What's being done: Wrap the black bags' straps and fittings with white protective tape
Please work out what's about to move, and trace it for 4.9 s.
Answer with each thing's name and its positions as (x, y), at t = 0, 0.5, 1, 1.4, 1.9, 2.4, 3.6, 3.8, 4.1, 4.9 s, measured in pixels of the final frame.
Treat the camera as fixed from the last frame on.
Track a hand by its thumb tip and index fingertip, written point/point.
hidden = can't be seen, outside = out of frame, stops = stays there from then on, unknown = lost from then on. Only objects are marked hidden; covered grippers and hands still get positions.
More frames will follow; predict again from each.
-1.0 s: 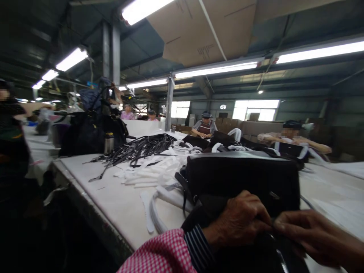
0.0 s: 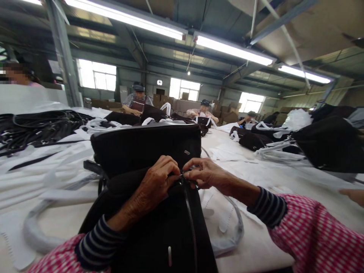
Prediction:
black zippered bag with beige lining: (156, 227) (156, 229) (155, 230) (153, 228) (155, 231) (154, 233) stops
left hand: (178, 174)/(178, 179) (179, 173)/(179, 180) (179, 172)/(178, 178) (178, 173)/(177, 180) (178, 174)/(178, 181) (179, 176)/(178, 184) (171, 177)/(176, 186) (173, 179)/(177, 186) (171, 176)/(172, 185) (174, 176)/(176, 182)
right hand: (185, 177)/(184, 173) (187, 178)/(188, 177) (183, 175)/(189, 178) (182, 176)/(188, 178) (184, 179)/(193, 179) (184, 177)/(192, 179) (184, 178)/(195, 180) (184, 179)/(193, 182) (180, 178)/(190, 179) (182, 176)/(187, 181)

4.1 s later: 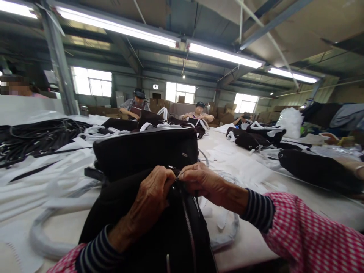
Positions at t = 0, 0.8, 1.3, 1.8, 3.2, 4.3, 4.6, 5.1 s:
black zippered bag with beige lining: (155, 231) (155, 232) (155, 233) (154, 235) (159, 239) (161, 237) (160, 239) (160, 259)
left hand: (170, 178)/(172, 186) (173, 177)/(175, 183) (175, 177)/(175, 184) (175, 178)/(174, 185) (176, 176)/(179, 180) (176, 174)/(179, 174) stops
right hand: (179, 179)/(188, 179) (181, 177)/(186, 181) (181, 178)/(184, 175) (183, 177)/(182, 181) (179, 169)/(179, 174) (183, 169)/(179, 170) (189, 179)/(185, 181) outside

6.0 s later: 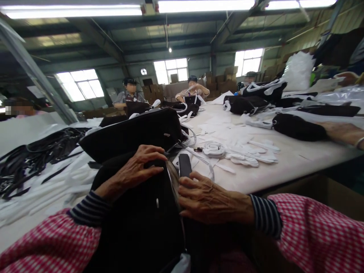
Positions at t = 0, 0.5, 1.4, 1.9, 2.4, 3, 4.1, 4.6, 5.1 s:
black zippered bag with beige lining: (148, 212) (140, 221) (136, 197) (137, 201) (138, 199) (142, 187) (139, 192) (139, 196) (139, 204)
small pale green tag: hidden hidden hidden hidden hidden hidden hidden (201, 145) (188, 138)
left hand: (164, 169)/(167, 164) (164, 198)/(160, 203) (149, 174)/(154, 177) (149, 172)/(159, 174) (152, 182)/(165, 183) (161, 180)/(164, 182) (157, 180)/(163, 182) (161, 177)/(163, 181) unknown
right hand: (181, 215)/(183, 205) (173, 179)/(177, 171) (161, 174)/(163, 175) (169, 192)/(171, 193) (201, 152)/(199, 154) (199, 146)/(197, 149) (197, 150)/(196, 147) (200, 142)/(198, 144) (184, 136)/(188, 140)

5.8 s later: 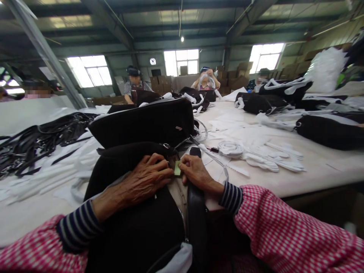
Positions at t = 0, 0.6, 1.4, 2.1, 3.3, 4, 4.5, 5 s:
black zippered bag with beige lining: (148, 209) (146, 207) (146, 204) (145, 213) (148, 195) (150, 187) stops
left hand: (168, 179)/(171, 179) (166, 176)/(171, 181) (163, 172)/(161, 180) (163, 181)/(170, 182) unknown
right hand: (178, 165)/(180, 169) (178, 168)/(179, 172) (170, 178)/(169, 175) (187, 196)/(181, 193) (177, 196)/(181, 195) (176, 166)/(173, 166) (174, 167)/(173, 168) (217, 135)/(215, 134)

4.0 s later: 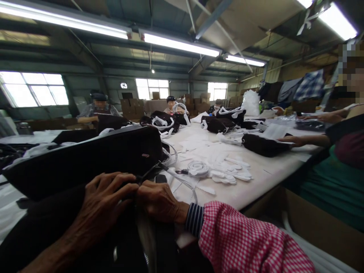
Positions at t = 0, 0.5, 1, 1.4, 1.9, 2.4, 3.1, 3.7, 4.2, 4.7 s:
black zippered bag with beige lining: (105, 239) (107, 241) (106, 240) (108, 240) (105, 245) (106, 241) (105, 240) (104, 247) (106, 248) (117, 231)
left hand: (131, 193)/(135, 190) (136, 201)/(140, 200) (139, 202)/(142, 205) (133, 202)/(143, 204) (135, 199)/(142, 206) (136, 197)/(140, 204) (137, 196)/(139, 203) (137, 196)/(140, 201) (137, 197)/(140, 200) (130, 202)/(139, 200)
right hand: (142, 199)/(139, 201) (139, 201)/(139, 203) (186, 156)/(184, 156) (189, 159)/(190, 160) (215, 167)/(215, 168) (189, 161)/(191, 158) (185, 172)/(184, 173) (186, 178)/(184, 181) (203, 187)/(204, 191) (198, 190)/(190, 180)

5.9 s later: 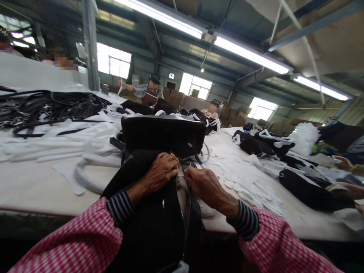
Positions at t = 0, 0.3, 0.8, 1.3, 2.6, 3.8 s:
black zippered bag with beige lining: (156, 212) (157, 212) (156, 209) (156, 209) (154, 207) (158, 195)
coiled white-wrapped strap with metal clasp: (195, 170) (200, 174) (204, 176) (205, 177) (204, 178) (200, 173)
right hand: (189, 178)/(188, 181) (186, 180)/(184, 182) (185, 180)/(186, 184) (184, 179)/(184, 182) (181, 178)/(176, 177) (184, 177)/(182, 174)

